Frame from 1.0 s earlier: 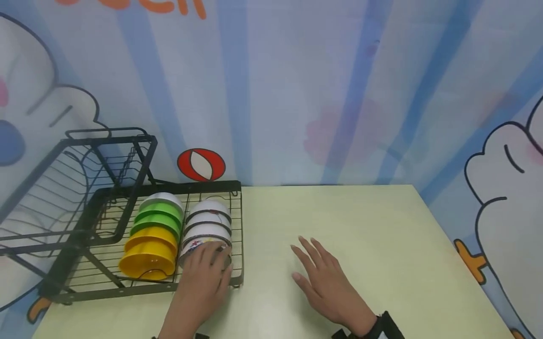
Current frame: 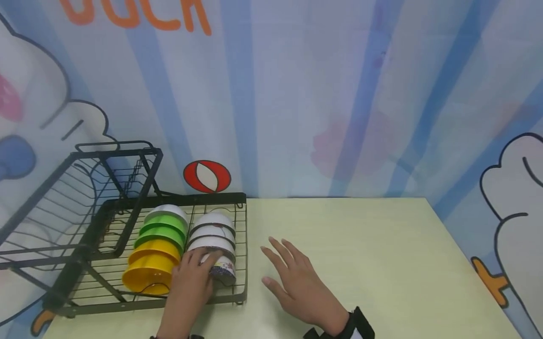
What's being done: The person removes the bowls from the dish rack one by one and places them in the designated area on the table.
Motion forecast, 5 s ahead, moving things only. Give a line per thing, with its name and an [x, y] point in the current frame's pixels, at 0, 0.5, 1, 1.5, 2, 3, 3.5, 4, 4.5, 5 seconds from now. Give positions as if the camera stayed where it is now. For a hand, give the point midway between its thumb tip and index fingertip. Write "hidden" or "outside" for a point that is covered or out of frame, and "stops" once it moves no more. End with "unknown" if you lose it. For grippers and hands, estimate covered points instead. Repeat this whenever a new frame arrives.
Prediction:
white floral bowl with blue rim band: [213, 268] [214, 268] [215, 270] [215, 272] [216, 271] [225, 270] [241, 273] [253, 276] [261, 276] [264, 279]
left hand: [220, 259] [217, 261] [217, 264] [217, 264] [215, 261] [220, 260] [233, 264] [244, 266] [250, 265] [252, 265]
right hand: [263, 255] [266, 255] [268, 253] [268, 255] [264, 257] [257, 262] [256, 264] [264, 260] [272, 256] [275, 256]

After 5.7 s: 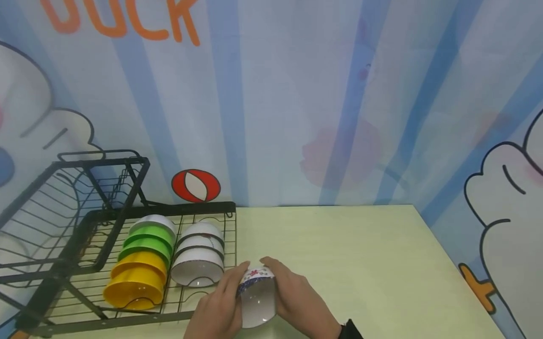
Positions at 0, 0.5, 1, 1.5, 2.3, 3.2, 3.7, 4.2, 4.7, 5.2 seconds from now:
white floral bowl with blue rim band: [257, 296] [262, 294] [271, 285] [294, 266] [330, 254] [334, 257] stops
left hand: [245, 272] [250, 269] [252, 271] [254, 271] [254, 273] [226, 262] [219, 262] [212, 259] stops
right hand: [266, 265] [275, 259] [284, 256] [308, 244] [344, 245] [348, 249] [348, 249] [355, 240] [350, 227] [326, 228]

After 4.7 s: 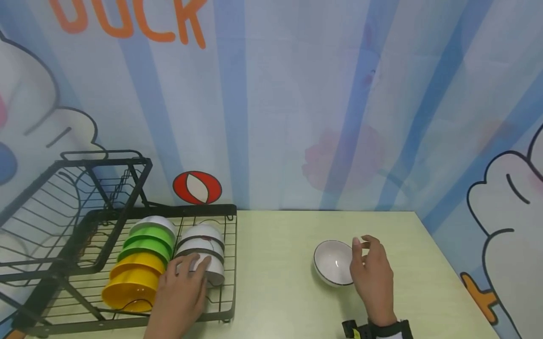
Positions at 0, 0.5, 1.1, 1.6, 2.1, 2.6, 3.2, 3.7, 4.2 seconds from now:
white bowl with thin dark rim: [201, 266] [202, 268] [201, 276] [200, 280] [200, 281] [201, 278] [204, 275] [208, 274] [218, 274]
left hand: [213, 263] [212, 266] [208, 275] [208, 275] [206, 272] [205, 269] [206, 268] [210, 266] [218, 267]
right hand: [352, 233] [327, 233] [298, 246] [283, 260] [269, 276] [271, 275] [271, 275] [269, 272] [263, 269]

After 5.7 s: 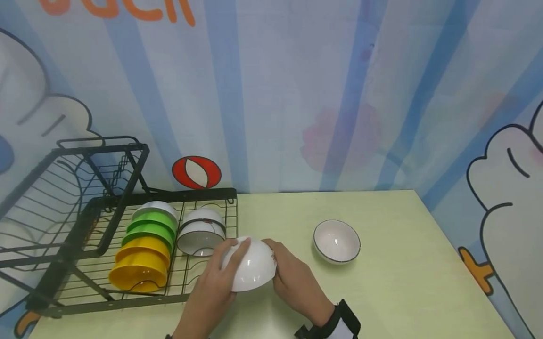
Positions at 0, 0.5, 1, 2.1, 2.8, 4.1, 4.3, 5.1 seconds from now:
white bowl with thin dark rim: [249, 265] [255, 267] [259, 266] [273, 258] [297, 235] [338, 224] [342, 221] [343, 225]
left hand: [244, 256] [249, 259] [248, 258] [257, 254] stops
right hand: [266, 244] [269, 245] [270, 245] [290, 239] [315, 231] [347, 222] [351, 222] [356, 226]

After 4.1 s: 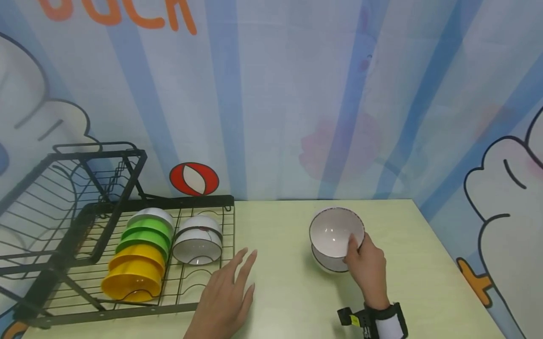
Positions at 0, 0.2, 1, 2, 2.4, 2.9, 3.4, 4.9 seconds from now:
white bowl with thin dark rim: [336, 233] [340, 230] [341, 233] [339, 241] stops
left hand: [256, 261] [254, 260] [256, 261] [256, 261] [255, 261] [254, 261] [247, 257] [206, 241]
right hand: [345, 230] [349, 230] [354, 235] [352, 240] [351, 241] [351, 241] [350, 239] [336, 228]

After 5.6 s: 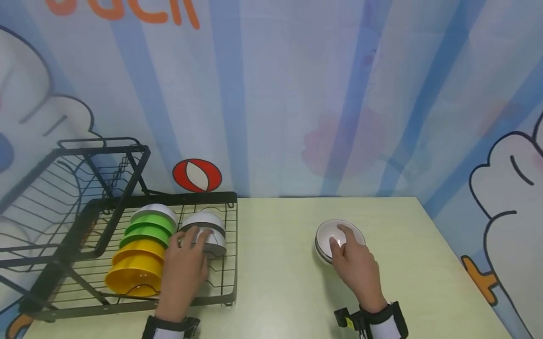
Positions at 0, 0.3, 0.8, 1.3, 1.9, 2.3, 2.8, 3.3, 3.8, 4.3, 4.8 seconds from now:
white bowl with red flower: [204, 242] [205, 241] [205, 244] [205, 251] [200, 246] [204, 240] [209, 238] [220, 235] [235, 239] [239, 241] [248, 244]
left hand: [211, 238] [210, 238] [204, 237] [203, 239] [195, 239] [198, 235] [201, 234] [210, 230] [223, 234] [226, 236] [237, 239]
right hand: [330, 228] [327, 229] [318, 232] [308, 233] [306, 230] [310, 228] [308, 229] [298, 230] [284, 233] [272, 235] [271, 235]

